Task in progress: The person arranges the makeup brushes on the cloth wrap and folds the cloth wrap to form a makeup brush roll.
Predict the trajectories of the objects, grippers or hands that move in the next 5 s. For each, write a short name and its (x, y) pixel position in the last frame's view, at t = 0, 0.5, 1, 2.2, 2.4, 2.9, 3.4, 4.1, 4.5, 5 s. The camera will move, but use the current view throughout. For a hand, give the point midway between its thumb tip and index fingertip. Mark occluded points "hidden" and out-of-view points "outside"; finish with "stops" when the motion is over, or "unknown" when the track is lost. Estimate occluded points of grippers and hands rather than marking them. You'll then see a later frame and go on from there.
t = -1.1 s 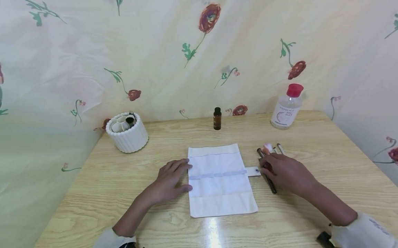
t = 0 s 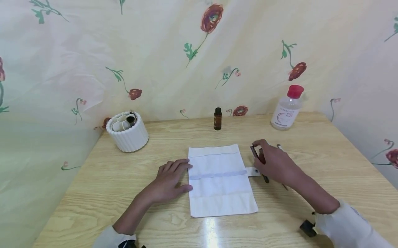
black makeup brush: (260, 164) (222, 152) (200, 158) (198, 185) stops
white-handled brush with dark head: (265, 156) (265, 156) (265, 156) (274, 169) (275, 171) (265, 169) (235, 143) (211, 172) (211, 180) (211, 180)
right hand: (261, 153) (227, 141) (207, 147) (243, 149) (264, 151) (264, 154) (239, 127) (215, 158) (224, 157) (274, 154)

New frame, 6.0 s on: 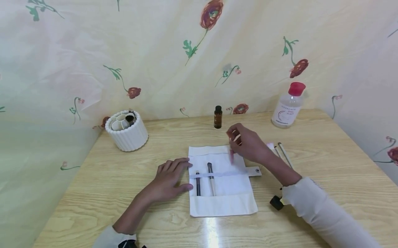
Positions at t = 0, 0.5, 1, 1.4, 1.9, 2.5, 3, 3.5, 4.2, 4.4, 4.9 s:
coral pink brush with orange bristles: (232, 150) (220, 181) stops
light pink brush with fluffy pale bristles: (272, 147) (272, 147) (277, 156) (280, 161) (260, 151) (233, 169) (225, 156) (229, 178) stops
thin white brush with small dark tip: (279, 154) (279, 154) (279, 154) (279, 154) (279, 154) (279, 154) (279, 154) (279, 154) (279, 154) (281, 158) (286, 166)
right hand: (235, 138) (224, 164) (246, 149) (276, 150) (261, 141) (228, 159) (226, 145) (229, 167) (238, 163) (256, 147) (289, 158)

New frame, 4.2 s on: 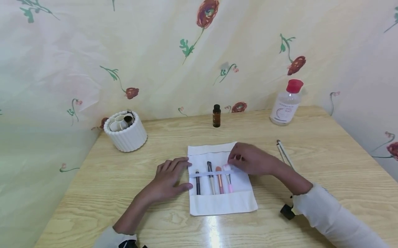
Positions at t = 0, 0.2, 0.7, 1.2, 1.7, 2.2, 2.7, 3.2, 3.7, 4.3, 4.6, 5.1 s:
thin white brush with small dark tip: (282, 155) (283, 158) (285, 163) (261, 150) (235, 141) (233, 158) (234, 176) stops
slim white brush with grey tip: (287, 156) (287, 156) (287, 156) (287, 156) (287, 156) (287, 156) (287, 156) (288, 160) (270, 152) (242, 149) (241, 160) (241, 175)
right hand: (237, 162) (254, 145) (288, 156) (264, 144) (241, 130) (236, 143) (242, 155) (285, 141) (268, 133) (251, 131) (245, 140) (245, 161)

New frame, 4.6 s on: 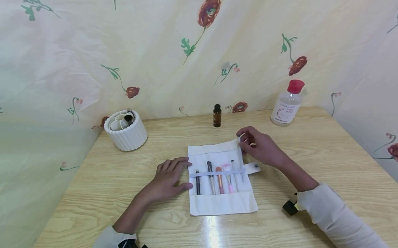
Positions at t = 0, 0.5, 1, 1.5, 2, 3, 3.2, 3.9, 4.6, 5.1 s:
white cloth brush wrap: (220, 178) (220, 178) (220, 176) (223, 169) (220, 164) (221, 162) (221, 162) (220, 159) stops
black makeup brush: (198, 183) (198, 183) (198, 183) (218, 186) (231, 181) hidden hidden hidden hidden hidden
white-handled brush with dark head: (211, 178) (211, 178) (211, 178) (220, 172) (224, 167) (224, 167) (224, 167) (224, 167) hidden hidden
coral pink brush with orange bristles: (220, 180) (220, 180) (220, 180) (227, 167) (227, 161) (227, 161) (227, 161) (227, 161) hidden hidden
light pink brush with fluffy pale bristles: (229, 178) (229, 178) (229, 178) (229, 160) (226, 156) stops
thin white brush with small dark tip: (234, 176) (234, 176) (234, 176) (229, 156) (225, 152) stops
slim white brush with grey tip: (242, 161) (241, 175) (241, 173) (232, 152) (226, 148) stops
left hand: (198, 175) (198, 175) (197, 163) (194, 177) (204, 189) (202, 183) (202, 179) (203, 176) (200, 166) (203, 171)
right hand: (245, 140) (246, 162) (210, 210) (243, 193) (260, 185) (258, 181) (256, 178) (257, 172) (256, 165) (257, 167)

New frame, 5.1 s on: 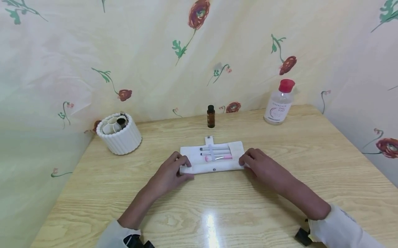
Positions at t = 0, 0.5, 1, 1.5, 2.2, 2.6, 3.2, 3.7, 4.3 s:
left hand: (198, 172) (195, 169) (195, 169) (195, 166) (198, 163) stops
right hand: (251, 167) (251, 163) (251, 161) (247, 165) (249, 158) (240, 151) (220, 143) (219, 154) (220, 164)

